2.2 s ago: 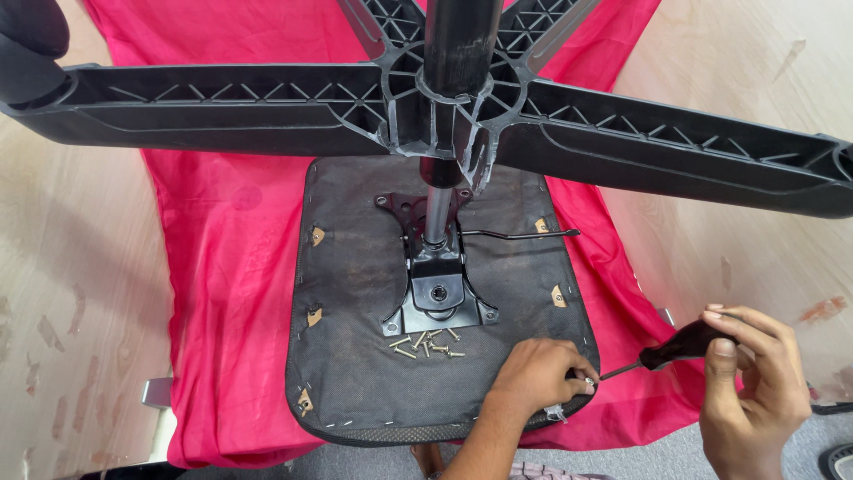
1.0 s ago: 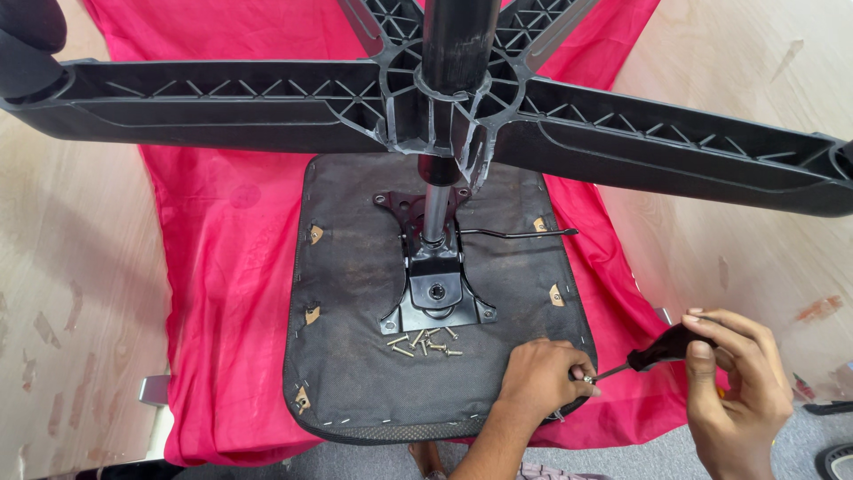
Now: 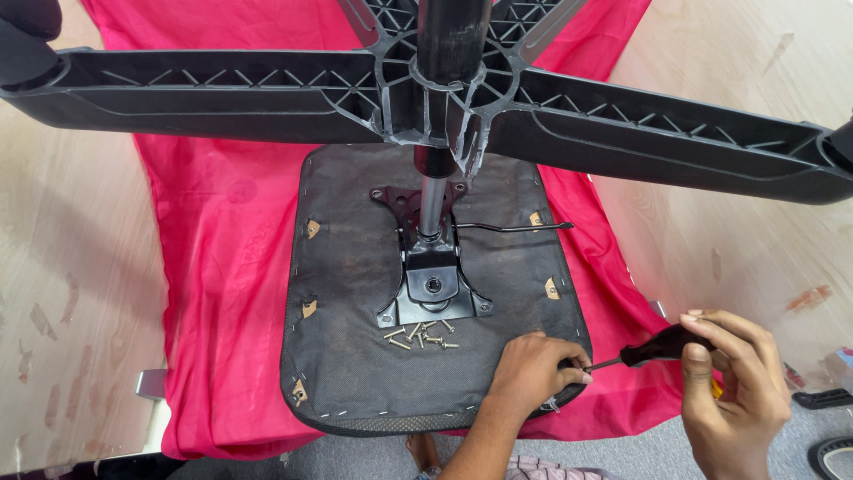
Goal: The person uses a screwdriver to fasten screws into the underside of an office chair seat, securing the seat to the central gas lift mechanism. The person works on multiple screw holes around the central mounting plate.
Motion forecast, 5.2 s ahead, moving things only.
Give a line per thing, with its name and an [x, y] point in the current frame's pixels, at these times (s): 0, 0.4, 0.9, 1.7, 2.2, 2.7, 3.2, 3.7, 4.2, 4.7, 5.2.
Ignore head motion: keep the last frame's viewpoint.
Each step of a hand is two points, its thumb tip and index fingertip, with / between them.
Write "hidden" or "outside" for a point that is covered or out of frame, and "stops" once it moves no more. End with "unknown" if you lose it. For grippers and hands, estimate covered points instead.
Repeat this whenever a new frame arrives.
right hand: [687, 334]/[689, 317] [667, 345]/[687, 320] [673, 350]/[685, 315] [670, 344]/[680, 315] [669, 342]/[690, 307] [663, 343]/[677, 306] [658, 342]/[673, 307] [668, 341]/[690, 303] [673, 347]/[691, 309] [664, 349]/[693, 314] [672, 344]/[699, 309]

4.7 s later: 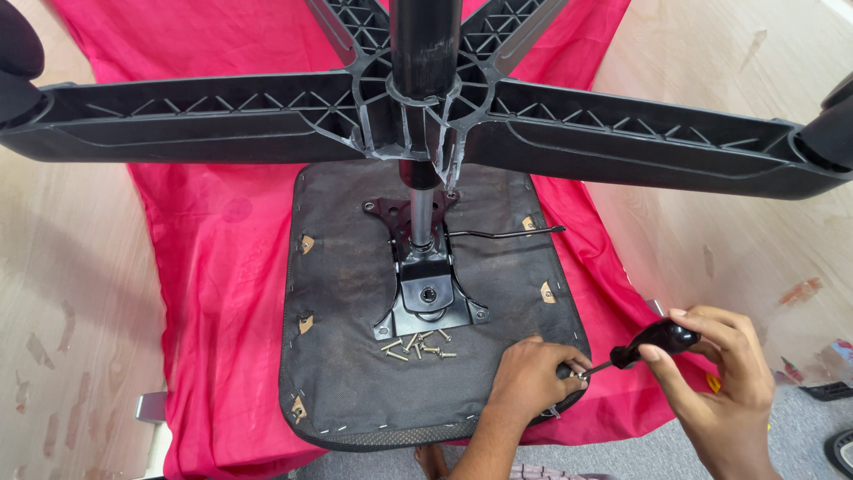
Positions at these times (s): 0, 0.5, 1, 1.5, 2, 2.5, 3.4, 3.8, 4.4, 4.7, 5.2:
right hand: [655, 344]/[681, 308] [662, 339]/[686, 303] [667, 341]/[688, 301] [664, 340]/[686, 304] [665, 339]/[690, 304] [672, 344]/[692, 309] [667, 340]/[687, 307] [662, 338]/[683, 307] [671, 350]/[686, 311] [672, 346]/[690, 309] [668, 352]/[678, 315]

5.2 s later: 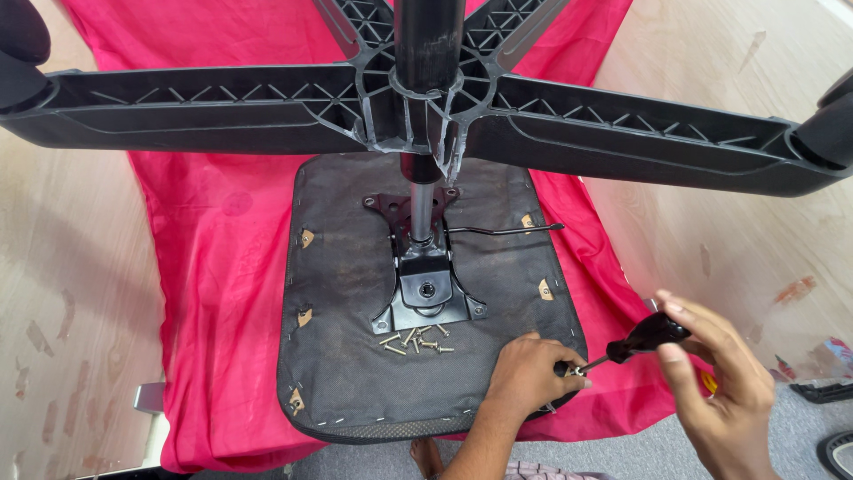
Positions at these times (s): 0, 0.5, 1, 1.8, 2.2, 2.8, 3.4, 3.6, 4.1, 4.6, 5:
black-handled screwdriver: [632, 345] [633, 344] [629, 339] [632, 336] [636, 336] [637, 344] [636, 340] [640, 344] [637, 339] [664, 338] [629, 331]
silver screw: [577, 371] [577, 370] [579, 370] [580, 371] [580, 371] [581, 372] [581, 374] [581, 375] [581, 372] [540, 363] [508, 355]
left hand: [585, 386]/[579, 367] [585, 385]/[580, 365] [584, 385]/[581, 366] [583, 383]/[582, 365] [583, 381]/[581, 364] [582, 381]/[582, 366] [583, 383]/[578, 368] [584, 385]/[577, 368] [590, 383]/[585, 365] [572, 352]/[554, 338] [494, 354]/[490, 334]
right hand: [665, 347]/[676, 310] [655, 342]/[683, 306] [658, 335]/[676, 301] [663, 333]/[673, 296] [668, 334]/[692, 295] [652, 335]/[686, 299] [668, 338]/[682, 305] [660, 333]/[688, 301] [668, 337]/[681, 296] [704, 329]/[739, 290] [655, 324]/[678, 286]

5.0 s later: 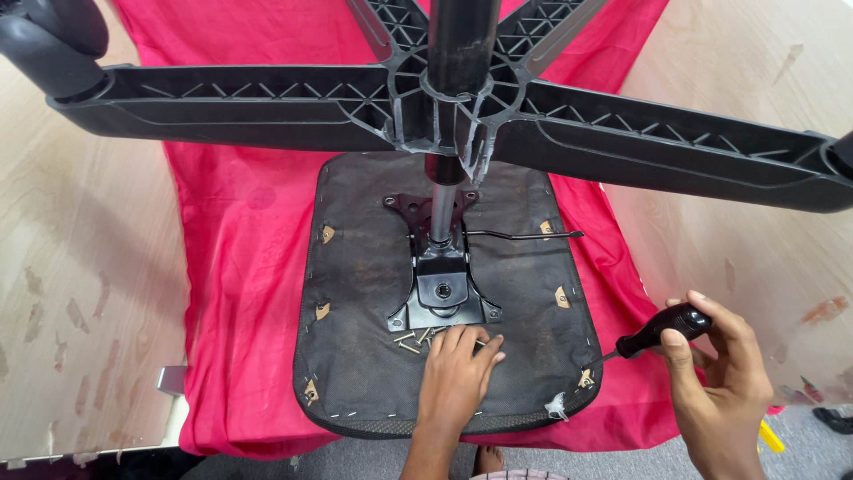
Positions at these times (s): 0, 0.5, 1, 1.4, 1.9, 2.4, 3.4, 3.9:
black-handled screwdriver: [642, 340] [594, 351] [544, 342] [530, 328] [535, 323] [535, 317] [533, 323] [541, 327]
silver screw: [517, 359] [478, 347] stops
left hand: [504, 357]/[500, 337] [494, 358]/[475, 317] [493, 354]/[457, 303] [490, 354]/[455, 302] [461, 349]/[450, 307] [466, 350]/[469, 315] [435, 340]/[420, 329] [432, 339]/[422, 335]
right hand: [669, 334]/[693, 296] [598, 306]/[589, 276] [500, 308]/[504, 284] [474, 304]/[487, 283] [485, 318]/[493, 296] [493, 308]/[492, 294] [496, 312]/[494, 299] [497, 316]/[499, 302]

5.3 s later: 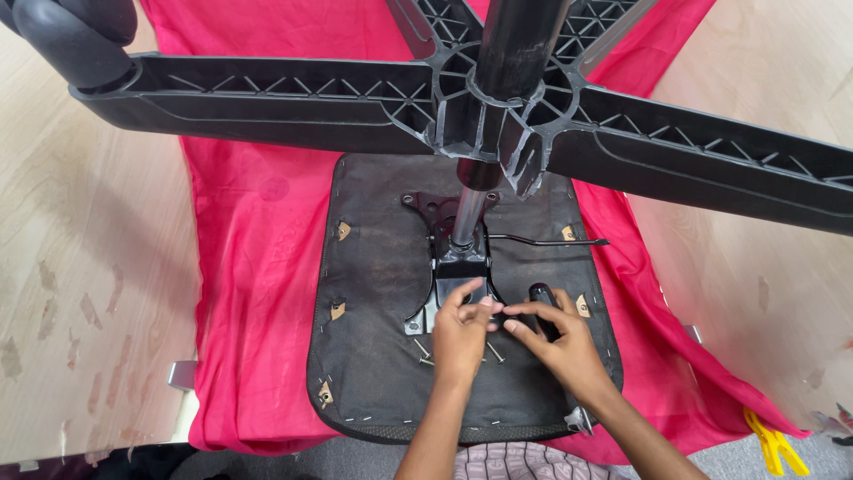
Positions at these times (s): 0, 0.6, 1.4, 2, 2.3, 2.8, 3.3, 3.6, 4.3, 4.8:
black-handled screwdriver: [556, 339] [576, 334] [551, 359] [544, 362] [556, 359] [549, 362] [574, 355] stops
long silver screw: [490, 309] [523, 314] [504, 318] [487, 330] [490, 330] [490, 332] [526, 321] [517, 321] [513, 330] [510, 336]
left hand: [488, 295]/[486, 285] [474, 310]/[470, 297] [482, 335]/[475, 318] [483, 339]/[477, 333] [484, 339]/[478, 333] [484, 339]/[476, 333] [404, 326]/[401, 313] [419, 354]/[416, 345] [443, 355]/[432, 342] [464, 357]/[462, 343]
right hand: [513, 328]/[511, 308] [526, 319]/[533, 310] [515, 316]/[506, 318] [496, 332]/[491, 322] [511, 322]/[503, 312] [496, 333]/[493, 321] [533, 317]/[530, 312] [525, 325]/[528, 314] [522, 330]/[524, 308] [519, 335]/[524, 322]

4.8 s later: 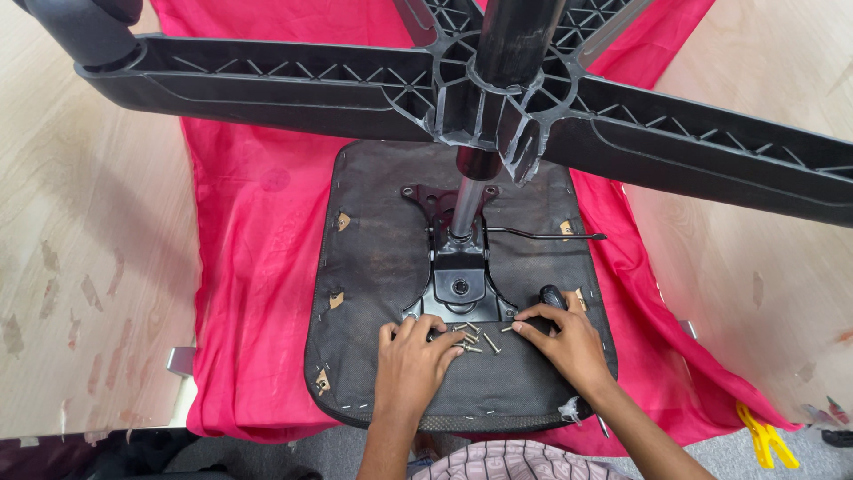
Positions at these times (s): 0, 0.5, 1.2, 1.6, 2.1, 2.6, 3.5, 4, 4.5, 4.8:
black-handled screwdriver: [572, 347] [565, 344] [568, 346] [567, 330] [564, 328] [564, 328] [568, 327] [576, 332] stops
left hand: [462, 349]/[460, 335] [481, 328]/[471, 323] [516, 327]/[506, 314] [499, 339]/[495, 319] [498, 339]/[496, 318] [498, 339]/[495, 317] [520, 305]/[519, 293] [530, 310]/[512, 313] [522, 314]/[514, 305] [517, 310]/[519, 303]
right hand: [516, 329]/[522, 316] [513, 331]/[517, 318] [523, 314]/[523, 315] [515, 315]/[524, 308] [508, 311]/[530, 310] [510, 320]/[524, 308] [514, 320]/[528, 305] [523, 326]/[531, 305] [536, 309]/[529, 295] [536, 307]/[530, 294]

